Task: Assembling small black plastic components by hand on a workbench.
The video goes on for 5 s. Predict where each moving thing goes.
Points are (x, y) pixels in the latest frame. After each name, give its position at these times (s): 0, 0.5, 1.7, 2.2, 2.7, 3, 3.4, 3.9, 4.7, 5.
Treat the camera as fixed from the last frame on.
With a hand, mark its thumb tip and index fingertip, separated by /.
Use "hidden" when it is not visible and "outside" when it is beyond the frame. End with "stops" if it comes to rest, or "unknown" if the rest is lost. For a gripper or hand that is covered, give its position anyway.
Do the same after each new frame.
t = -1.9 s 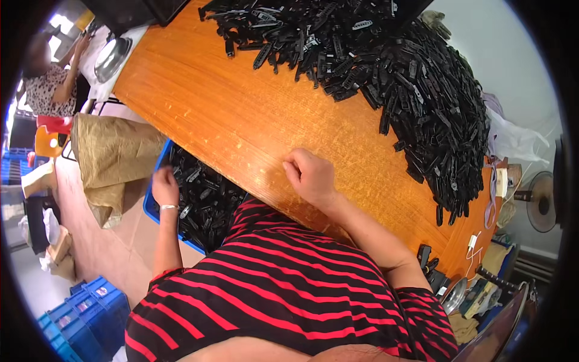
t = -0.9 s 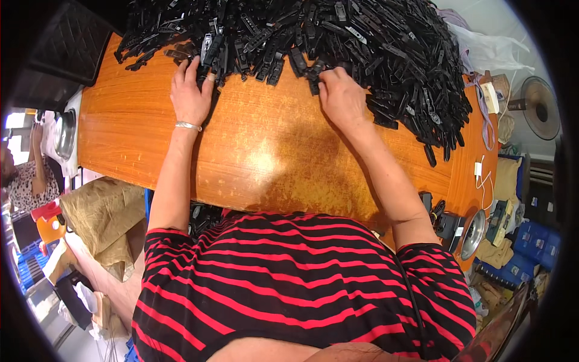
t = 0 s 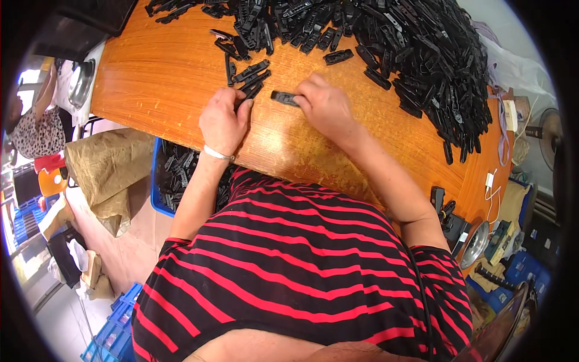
black plastic clip base: (286, 99) hidden (290, 102) (213, 137) hidden hidden hidden hidden hidden hidden
black plastic clip lever: (249, 95) (275, 91) (289, 97) (212, 133) hidden hidden hidden hidden hidden hidden
black plastic clip base: (338, 57) (338, 57) (338, 57) (338, 57) (330, 66) (283, 94) (295, 101) stops
black plastic clip lever: (255, 81) (255, 81) (255, 81) (255, 81) (249, 83) (265, 83) (294, 93) stops
left hand: (249, 100)/(241, 96) (276, 91)/(279, 94) (276, 91)/(267, 93) (194, 132)/(192, 134) (246, 90)/(238, 85) (255, 93)/(247, 89) (284, 91)/(280, 90) (284, 92)/(278, 92) (286, 96)/(278, 97) (283, 97)/(275, 97)
right hand: (298, 98)/(301, 94) (286, 95)/(282, 79) (294, 96)/(308, 95) (320, 86)/(327, 79) (329, 68)/(336, 62) (285, 98)/(291, 89) (309, 88)/(310, 88) (307, 92)/(314, 95) (306, 97)/(315, 99) (303, 95)/(314, 95)

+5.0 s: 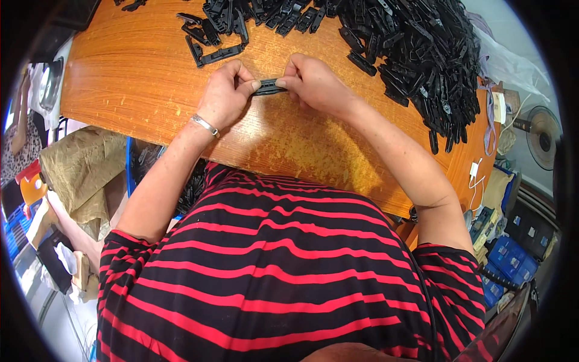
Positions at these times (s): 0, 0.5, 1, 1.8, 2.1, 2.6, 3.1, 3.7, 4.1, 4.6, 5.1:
black plastic clip base: (269, 90) (255, 102) hidden hidden hidden hidden hidden hidden hidden hidden hidden
black plastic clip lever: (269, 84) (254, 98) hidden hidden hidden hidden hidden hidden hidden hidden hidden
black plastic clip base: (318, 20) (318, 20) (288, 29) (254, 88) (260, 84) (260, 85) (220, 122) hidden hidden hidden hidden
black plastic clip lever: (222, 54) (222, 54) (222, 54) (251, 76) (258, 77) (259, 79) (218, 116) hidden hidden hidden hidden
black plastic clip base: hidden hidden hidden (307, 20) (307, 20) (307, 20) (307, 20) (290, 38) (246, 69) (250, 80) (254, 68)
black plastic clip lever: (194, 51) (194, 51) (194, 51) (194, 51) (194, 51) (194, 51) (194, 51) (195, 59) (208, 55) (249, 54) (252, 63)
left hand: (256, 83)/(247, 84) (233, 97)/(226, 99) (188, 79)/(184, 70) (241, 66)/(240, 67) (249, 79)/(245, 79) (250, 79)/(243, 80) (203, 117)/(197, 118) (191, 54)/(196, 41) (211, 63)/(205, 53) (252, 63)/(245, 45) (239, 52)/(235, 53)
right hand: (278, 81)/(291, 81) (274, 91)/(285, 87) (302, 33)/(295, 26) (267, 63)/(267, 56) (267, 68)/(272, 72) (268, 70)/(279, 73) (271, 90)/(279, 87) (306, 39)/(303, 35) (249, 64)/(252, 52) (254, 61)/(258, 42) (266, 53)/(271, 55)

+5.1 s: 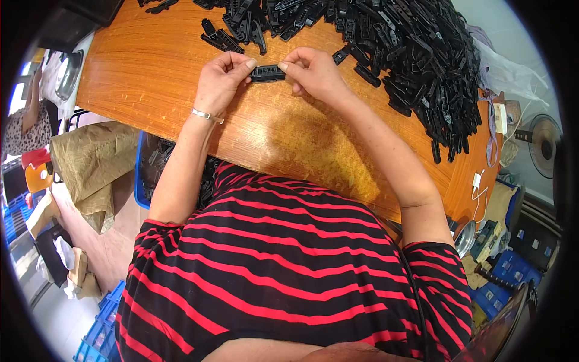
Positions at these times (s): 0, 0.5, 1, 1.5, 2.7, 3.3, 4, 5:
black plastic clip base: (268, 78) (268, 80) (267, 79) (246, 106) hidden hidden hidden hidden
black plastic clip lever: (267, 71) (267, 74) (268, 74) (246, 104) hidden hidden hidden hidden
black plastic clip base: (341, 55) (341, 55) (341, 55) (341, 55) (275, 85) (269, 83) (268, 86) (181, 151)
black plastic clip lever: (230, 42) (230, 42) (230, 42) (230, 42) (217, 50) (262, 66) (267, 82) (182, 148)
left hand: (255, 61)/(251, 62) (261, 70)/(252, 72) (259, 71)/(244, 70) (240, 105)/(241, 104) (218, 55)/(217, 46) (257, 58)/(252, 54) (259, 78)/(251, 81) (169, 140)/(164, 143)
right hand: (280, 64)/(284, 66) (274, 72)/(285, 72) (273, 74)/(286, 75) (255, 91)/(262, 89) (284, 90)/(288, 84) (275, 60)/(268, 56) (278, 76)/(285, 78) (347, 92)/(353, 86)

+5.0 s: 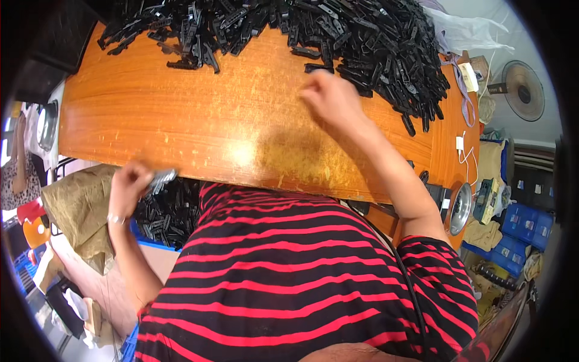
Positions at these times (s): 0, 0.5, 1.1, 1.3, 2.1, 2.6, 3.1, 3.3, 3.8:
black plastic clip base: hidden hidden (265, 86) (261, 89) (236, 111) (237, 113) (236, 113) (212, 133) hidden
black plastic clip lever: (183, 65) (183, 65) (194, 73) (199, 84) (226, 103) (233, 108) (233, 109) (210, 130) hidden
black plastic clip base: hidden hidden (256, 76) (257, 75) (257, 75) (257, 75) (257, 75) (257, 75) (249, 88)
left hand: (149, 173)/(144, 178) (141, 117)/(136, 114) (188, 78)/(186, 67) (195, 88)/(192, 80) (219, 106)/(216, 105) (224, 104)/(220, 106) (224, 106)/(216, 108) (200, 130)/(189, 133) (176, 84)/(174, 69)
right hand: (305, 90)/(310, 83) (341, 83)/(341, 62) (277, 82)/(269, 74) (273, 85)/(267, 77) (236, 91)/(244, 86) (242, 102)/(250, 103) (241, 107)/(256, 102) (244, 113)/(257, 108) (264, 93)/(267, 88)

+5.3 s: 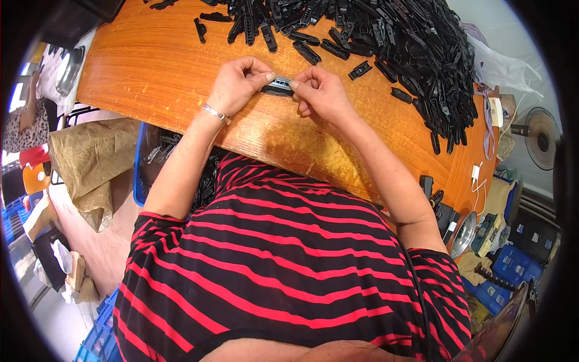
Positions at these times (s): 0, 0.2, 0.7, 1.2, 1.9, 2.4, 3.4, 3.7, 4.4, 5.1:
black plastic clip base: (278, 91) (278, 92) (278, 91) (259, 110) hidden hidden hidden hidden hidden hidden
black plastic clip lever: (280, 83) (280, 86) (279, 87) (257, 107) hidden hidden hidden hidden hidden hidden
black plastic clip base: (307, 52) (307, 52) (307, 52) (307, 52) (281, 80) (282, 91) (279, 90) (278, 89) (275, 91) hidden
black plastic clip lever: (269, 37) (269, 37) (269, 37) (269, 37) (272, 43) (283, 57) (280, 86) (279, 85) (276, 88) hidden
black plastic clip base: (305, 38) (305, 38) (305, 38) (305, 38) (305, 38) (305, 38) (305, 38) (305, 38) (305, 38) (296, 47)
left hand: (273, 76)/(268, 75) (273, 79)/(267, 78) (271, 83)/(261, 83) (242, 103)/(234, 103) (262, 41)/(272, 32) (280, 62)/(280, 52) (272, 76)/(264, 77) (271, 79)/(260, 81) (264, 83)/(254, 85) (232, 56)/(223, 47)
right hand: (291, 82)/(295, 86) (290, 85)/(295, 88) (287, 86)/(298, 89) (285, 100)/(297, 100) (290, 90)/(297, 84) (298, 64)/(296, 66) (289, 88)/(299, 93) (289, 89)/(301, 93) (287, 93)/(300, 96) (302, 55)/(307, 47)

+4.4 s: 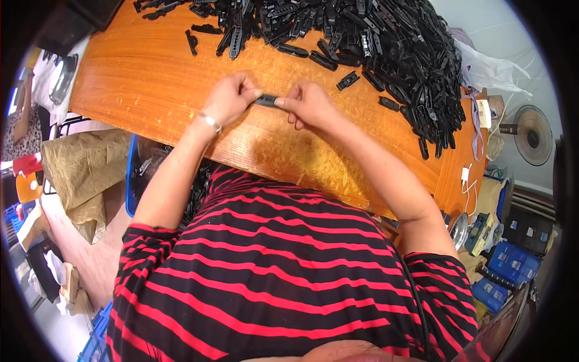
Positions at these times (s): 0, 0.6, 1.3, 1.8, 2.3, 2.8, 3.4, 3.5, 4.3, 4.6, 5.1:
black plastic clip base: (293, 51) (287, 58) (271, 101) (271, 99) (274, 101) (275, 96) (212, 124) (196, 131) hidden hidden hidden
black plastic clip lever: (235, 43) (235, 43) (248, 57) (272, 89) (275, 97) (276, 92) (213, 121) (196, 128) hidden hidden hidden
black plastic clip base: (347, 81) (347, 81) (347, 81) (347, 81) (347, 81) (347, 81) (347, 81) (347, 81) (278, 81) (268, 80) (276, 80)
black plastic clip lever: hidden hidden (230, 40) (230, 40) (230, 40) (230, 40) (230, 40) (230, 40) (232, 34) (227, 53) (268, 67)
left hand: (255, 95)/(245, 96) (223, 67)/(215, 58) (238, 69)/(234, 59) (261, 84)/(259, 82) (268, 90)/(259, 89) (267, 86)/(257, 84) (201, 119)/(201, 120) (188, 125)/(188, 125) (234, 41)/(225, 35) (227, 60)/(218, 53) (272, 57)/(257, 44)
right hand: (277, 104)/(291, 106) (292, 66)/(297, 58) (280, 85)/(282, 79) (281, 81)/(283, 84) (282, 93)/(290, 96) (282, 95)/(296, 96) (303, 95)/(311, 93) (313, 90)/(322, 89) (285, 88)/(289, 79) (274, 91)/(276, 81) (278, 73)/(280, 70)

